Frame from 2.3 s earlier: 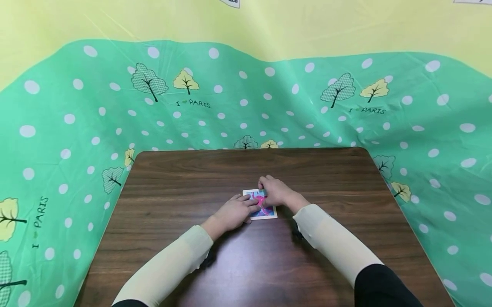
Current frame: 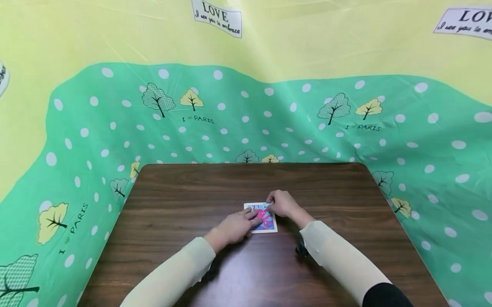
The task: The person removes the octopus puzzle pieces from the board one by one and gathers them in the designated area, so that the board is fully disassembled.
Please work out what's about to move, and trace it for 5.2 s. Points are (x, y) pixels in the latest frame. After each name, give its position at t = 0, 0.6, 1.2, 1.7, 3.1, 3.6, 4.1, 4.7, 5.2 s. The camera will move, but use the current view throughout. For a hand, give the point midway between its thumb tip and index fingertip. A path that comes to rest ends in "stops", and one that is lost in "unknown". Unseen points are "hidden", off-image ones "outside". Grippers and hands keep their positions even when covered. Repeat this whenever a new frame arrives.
blue corner puzzle piece with a pink patch: (268, 206) (275, 204) (311, 201) (320, 205) (325, 207) stops
right hand: (275, 207) (283, 202) (321, 199) (331, 202) (336, 205) (334, 204) (299, 200) (268, 208) (266, 208)

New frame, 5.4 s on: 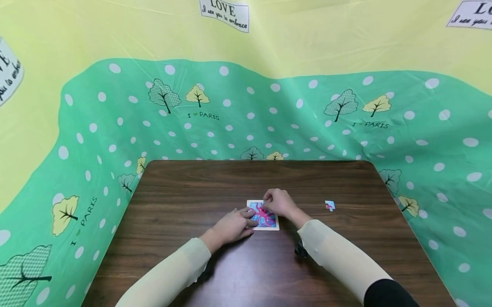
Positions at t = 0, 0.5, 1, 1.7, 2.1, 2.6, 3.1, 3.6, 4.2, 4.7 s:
blue and pink edge puzzle piece with octopus head: (261, 206) (261, 206) (262, 206) (261, 206) (262, 205) (265, 200) (293, 198) (315, 201) stops
right hand: (271, 205) (271, 204) (270, 206) (271, 205) (271, 204) (275, 198) (304, 198) (326, 200) stops

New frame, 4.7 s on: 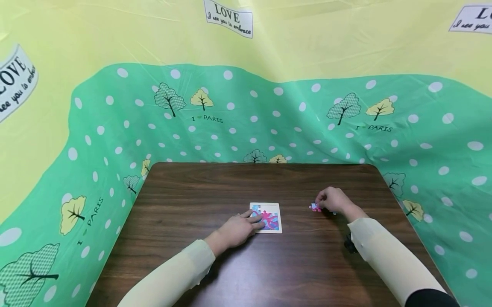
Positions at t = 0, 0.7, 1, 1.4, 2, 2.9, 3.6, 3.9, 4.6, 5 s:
light blue corner puzzle piece: (257, 208) (257, 208) (257, 208) (257, 208) (257, 208) (256, 208) (257, 208) (262, 204) (295, 199) (298, 204)
right hand: (327, 205) (310, 202) (288, 204) (271, 209) (267, 208) (265, 206) (266, 205) (272, 202) (307, 196) (309, 203)

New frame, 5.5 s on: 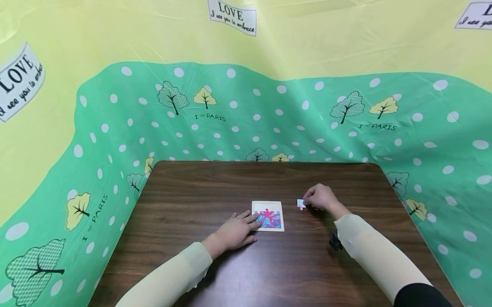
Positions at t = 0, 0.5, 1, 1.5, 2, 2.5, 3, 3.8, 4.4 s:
right hand: (313, 202) (313, 203) (314, 200) (299, 205) (283, 215) (280, 215) (280, 216) (282, 214) (287, 212)

